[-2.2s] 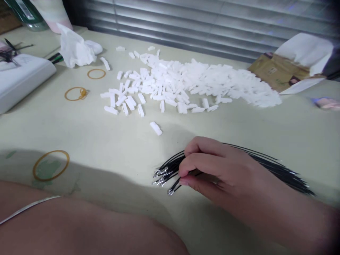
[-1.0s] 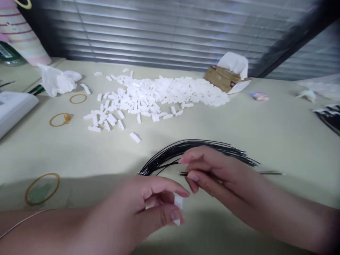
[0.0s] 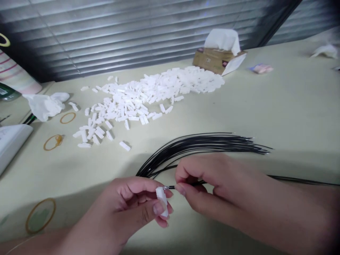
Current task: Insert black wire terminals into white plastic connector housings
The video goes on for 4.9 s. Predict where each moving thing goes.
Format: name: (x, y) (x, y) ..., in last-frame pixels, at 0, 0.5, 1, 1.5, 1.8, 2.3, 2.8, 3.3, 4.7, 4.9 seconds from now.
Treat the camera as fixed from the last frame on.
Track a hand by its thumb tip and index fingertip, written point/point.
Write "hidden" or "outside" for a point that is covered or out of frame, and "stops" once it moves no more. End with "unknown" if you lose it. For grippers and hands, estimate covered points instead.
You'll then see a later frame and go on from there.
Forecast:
white plastic connector housing: (162, 202) (163, 203) (163, 205) (163, 209) (162, 209) (163, 207) (161, 207) (162, 206) (162, 209) (162, 209)
small bunch of black wires: (202, 183) (206, 185) (206, 187) (205, 191) (205, 194) (205, 190) (206, 190) (206, 192) stops
left hand: (170, 200)/(172, 208) (168, 204)/(172, 209) (168, 204)/(172, 205) (169, 211)/(172, 210) (180, 221)/(173, 216) (172, 212)/(171, 218) (175, 214)/(171, 221) (177, 214)/(180, 219) (173, 213)/(181, 217) (177, 217)/(184, 221)
right hand: (184, 189)/(195, 204) (187, 198)/(189, 209) (189, 201)/(193, 213) (186, 203)/(194, 218) (181, 204)/(197, 221) (177, 193)/(195, 213) (176, 195)/(193, 214) (178, 196)/(194, 215) (175, 200)/(192, 215) (175, 199)/(193, 216)

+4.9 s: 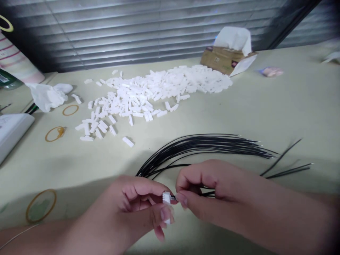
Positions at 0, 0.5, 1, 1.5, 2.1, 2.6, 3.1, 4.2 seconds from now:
small bunch of black wires: (209, 193) (206, 195) (207, 190) (209, 193) (209, 194) (209, 195) (212, 195) (211, 201)
left hand: (182, 215)/(189, 220) (183, 214)/(185, 216) (184, 218)/(177, 219) (183, 213)/(179, 210) (188, 215)/(181, 213) (180, 214)/(176, 211) (186, 230)/(175, 213) (182, 205)/(179, 203)
right hand: (179, 197)/(196, 215) (186, 195)/(189, 214) (177, 198)/(176, 205) (180, 187)/(180, 203) (186, 193)/(186, 216) (186, 192)/(187, 208) (188, 196)/(188, 210) (185, 202)/(192, 216)

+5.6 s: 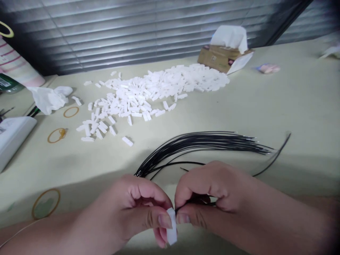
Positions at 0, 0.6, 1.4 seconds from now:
white plastic connector housing: (172, 226) (164, 200) (164, 200)
small bunch of black wires: (207, 202) (206, 184) (207, 187)
left hand: (174, 216)/(172, 234) (172, 200)/(168, 193) (177, 205)/(164, 196)
right hand: (175, 207)/(181, 228) (185, 183)/(180, 207) (187, 183)/(183, 205)

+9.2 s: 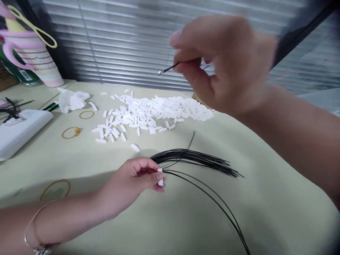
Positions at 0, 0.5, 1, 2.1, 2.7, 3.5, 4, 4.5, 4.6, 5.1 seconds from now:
small bunch of black wires: (207, 190) (217, 203) (205, 194) (206, 194) (208, 195) (204, 194) (203, 190) (170, 169) stops
small bunch of black wires: (167, 177) (201, 178) (195, 181) (194, 181) (195, 180) (173, 186) (172, 183) (192, 181) stops
left hand: (170, 178)/(164, 179) (171, 175)/(172, 180) (171, 172)/(169, 173) (168, 175)/(170, 176) stops

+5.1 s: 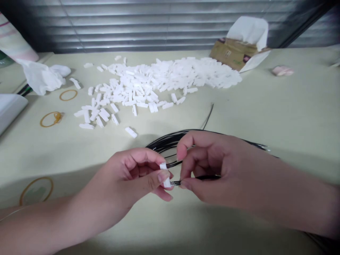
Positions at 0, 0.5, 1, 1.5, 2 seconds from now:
small bunch of black wires: (210, 178) (213, 182) (213, 182) (202, 172) (210, 177)
left hand: (175, 172)/(175, 176) (173, 176)/(174, 176) (171, 176)/(169, 173) (174, 172)/(173, 168) (176, 179)/(179, 172)
right hand: (185, 181)/(176, 165) (192, 180)/(182, 179) (190, 180)/(181, 182) (182, 172)/(189, 192) (186, 180)/(190, 200)

